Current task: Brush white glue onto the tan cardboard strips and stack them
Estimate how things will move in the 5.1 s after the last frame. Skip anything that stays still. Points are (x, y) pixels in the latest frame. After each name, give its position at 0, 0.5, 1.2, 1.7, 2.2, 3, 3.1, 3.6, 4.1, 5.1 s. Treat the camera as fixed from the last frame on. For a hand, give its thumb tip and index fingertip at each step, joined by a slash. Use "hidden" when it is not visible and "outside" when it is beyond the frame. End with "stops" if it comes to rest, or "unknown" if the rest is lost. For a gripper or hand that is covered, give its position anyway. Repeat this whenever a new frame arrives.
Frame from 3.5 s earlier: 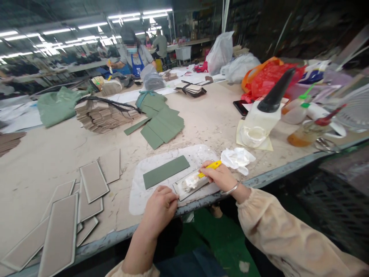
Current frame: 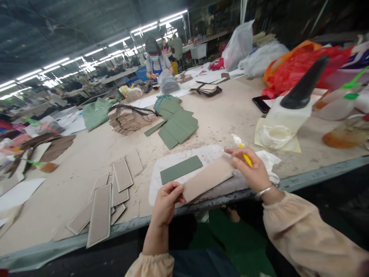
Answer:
yellow-handled glue brush: (243, 152) (244, 153) (231, 159) (229, 158) stops
left hand: (183, 187)/(181, 188) (177, 191)/(179, 190) (184, 196)/(188, 196) (184, 196)/(186, 198) (184, 197)/(187, 197) (185, 197)/(189, 198) stops
right hand: (232, 160)/(233, 157) (229, 159)/(233, 159) (219, 164)/(222, 164) stops

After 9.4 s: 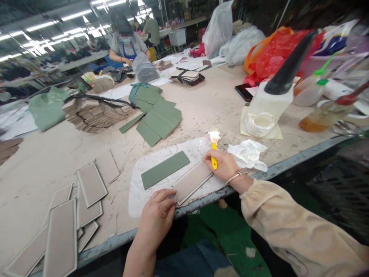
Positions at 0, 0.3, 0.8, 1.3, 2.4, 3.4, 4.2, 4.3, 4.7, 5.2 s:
yellow-handled glue brush: (214, 151) (214, 151) (213, 150) (192, 184) (211, 167) (219, 157) (225, 147) (225, 146) (222, 149) (221, 151)
tan cardboard strip: (193, 182) (192, 182) (192, 183) (198, 176) (194, 178) (193, 179) (191, 184) (192, 184) (194, 188) (169, 183)
green strip with cream backing: (193, 183) (193, 183) (193, 184) (198, 176) (194, 179) (194, 181) (191, 185) (192, 185) (194, 189) (169, 184)
left hand: (173, 202)/(178, 204) (172, 203)/(178, 205) (173, 202)/(178, 205) (173, 202)/(177, 205) (201, 211)/(189, 187) (183, 191)/(178, 180) (182, 198)/(188, 192) (184, 198)/(190, 194) (181, 201)/(186, 202) (147, 202)/(157, 199)
right hand: (207, 161)/(206, 161) (207, 161)/(206, 161) (205, 162)/(204, 161) (187, 209)/(190, 194) (203, 183)/(205, 176) (209, 169)/(208, 163) (211, 158)/(216, 156) (210, 157)/(216, 157) (209, 160)/(213, 157) (208, 163)/(213, 156)

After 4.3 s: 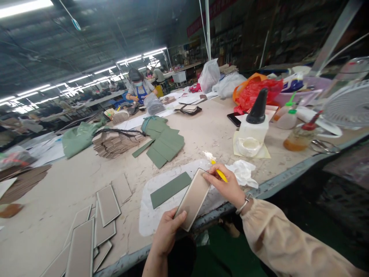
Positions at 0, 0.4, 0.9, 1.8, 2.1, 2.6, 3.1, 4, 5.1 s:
yellow-handled glue brush: (216, 167) (214, 169) (214, 171) (218, 171) (222, 162) (213, 172) (199, 191) (205, 184) (199, 212)
tan cardboard strip: (193, 199) (195, 202) (175, 199) (79, 215) stops
green strip with cream backing: (193, 200) (195, 203) (175, 199) (79, 216) stops
green strip with cream backing: (171, 189) (171, 189) (171, 189) (172, 182) (153, 182) (196, 199) (192, 202) (192, 198) (188, 199)
left hand: (187, 212)/(193, 210) (185, 214)/(189, 217) (158, 214)/(165, 214) (160, 198)/(159, 192) (143, 199)/(145, 199) (174, 204)/(174, 202) (174, 219)/(177, 216) (178, 217)/(178, 222) (177, 217)/(180, 219)
right hand: (206, 176)/(211, 176) (205, 179)/(209, 176) (205, 181)/(209, 175) (215, 172)/(209, 170) (234, 154)/(220, 158) (222, 160)/(210, 169) (198, 184)/(195, 190) (203, 181)/(206, 189) (196, 217)/(196, 215)

